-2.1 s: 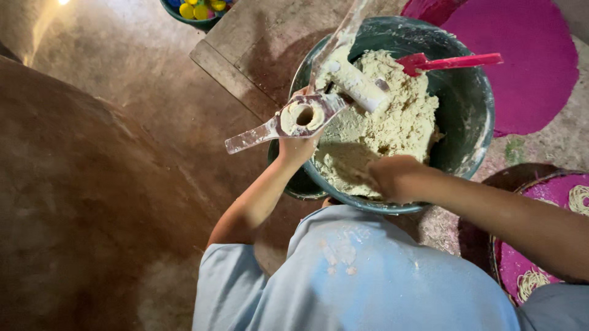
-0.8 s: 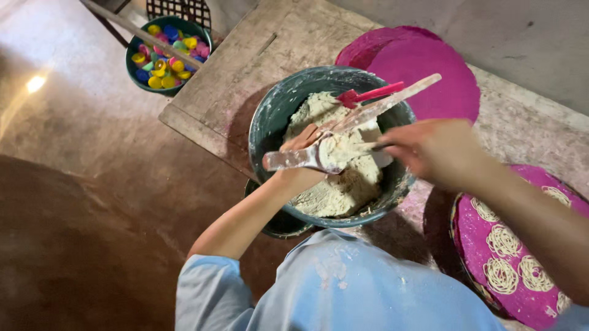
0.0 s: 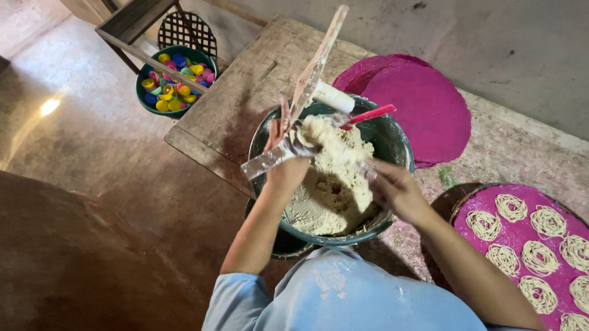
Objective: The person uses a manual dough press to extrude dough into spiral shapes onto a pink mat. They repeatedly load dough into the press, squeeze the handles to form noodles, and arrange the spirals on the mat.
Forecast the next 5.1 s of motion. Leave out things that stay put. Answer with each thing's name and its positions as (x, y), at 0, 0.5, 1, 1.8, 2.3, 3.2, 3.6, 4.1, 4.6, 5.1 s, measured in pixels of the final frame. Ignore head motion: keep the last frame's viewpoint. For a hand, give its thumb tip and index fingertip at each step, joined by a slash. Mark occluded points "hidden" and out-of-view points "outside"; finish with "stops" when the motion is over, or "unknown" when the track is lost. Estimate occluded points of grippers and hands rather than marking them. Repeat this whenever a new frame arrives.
metal dough press: (302, 136) (309, 152) (286, 170) (281, 136) (471, 235) outside outside outside outside outside
metal spoon: (354, 162) (365, 161) (330, 169) (324, 171) (319, 198) stops
pink mat with dough spirals: (532, 257) (532, 257) (532, 257) (532, 257) (532, 257) (532, 257) (532, 257) (532, 257) (532, 257) (496, 248)
woven bamboo tray: (528, 257) (528, 257) (528, 257) (528, 257) (528, 257) (528, 257) (528, 257) (528, 257) (528, 257) (493, 248)
left hand: (311, 137)/(303, 116) (312, 153)/(299, 117) (299, 168)/(300, 142) (284, 144)/(259, 106) (388, 234)/(398, 219) outside (557, 268)/(587, 255) (526, 240)/(547, 240) (540, 233)/(570, 240) (497, 269)/(498, 262)
right hand: (370, 177)/(358, 163) (364, 165)/(364, 160) (380, 170)/(372, 166) (337, 185)/(328, 174) (465, 193)/(460, 162) outside outside outside outside outside

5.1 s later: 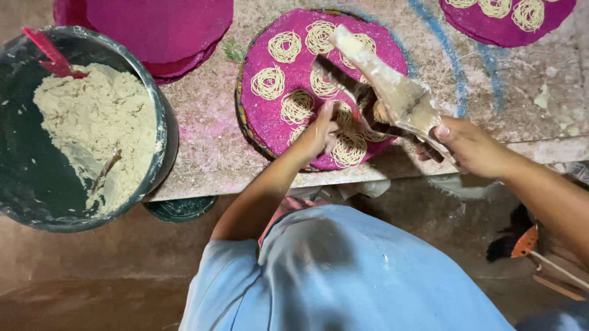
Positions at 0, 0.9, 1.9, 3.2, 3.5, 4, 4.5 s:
metal dough press: (391, 104) (453, 124) (463, 106) (463, 106) (463, 106) (463, 106) (469, 110)
pink mat with dough spirals: (322, 89) (331, 91) (366, 25) outside outside outside outside
woven bamboo tray: (319, 91) (325, 95) (361, 27) outside outside (316, 62) (329, 83)
left hand: (329, 108)/(336, 99) (250, 118)/(252, 112) (280, 47)/(277, 39) outside outside (234, 102)/(237, 92) (264, 100)/(259, 91)
right hand: (439, 129)/(418, 128) (436, 148)/(485, 144) (429, 67)/(438, 55) outside outside (424, 158)/(479, 132) (463, 147)/(474, 146)

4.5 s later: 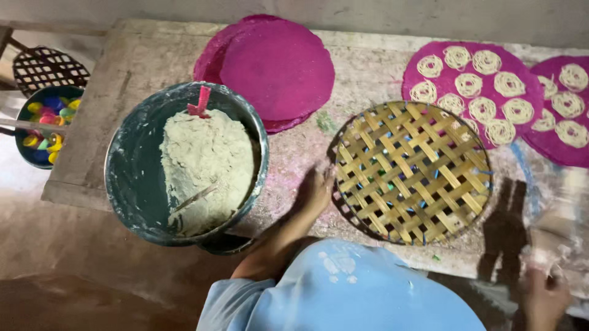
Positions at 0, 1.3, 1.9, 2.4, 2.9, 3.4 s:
metal dough press: (557, 230) outside (428, 199) (400, 182) (402, 175) (403, 166)
round pink mat: (278, 71) (406, 159) stops
left hand: (336, 165)/(332, 156) (434, 218)/(429, 215) (352, 130)/(391, 115) (336, 125)/(349, 131) (337, 119)/(352, 125) (361, 158)/(374, 170)
right hand: (531, 259)/(542, 260) (571, 310)/(558, 268) (466, 220)/(442, 242) (438, 197)/(442, 221) (443, 193)/(446, 208) (440, 185)/(430, 188)

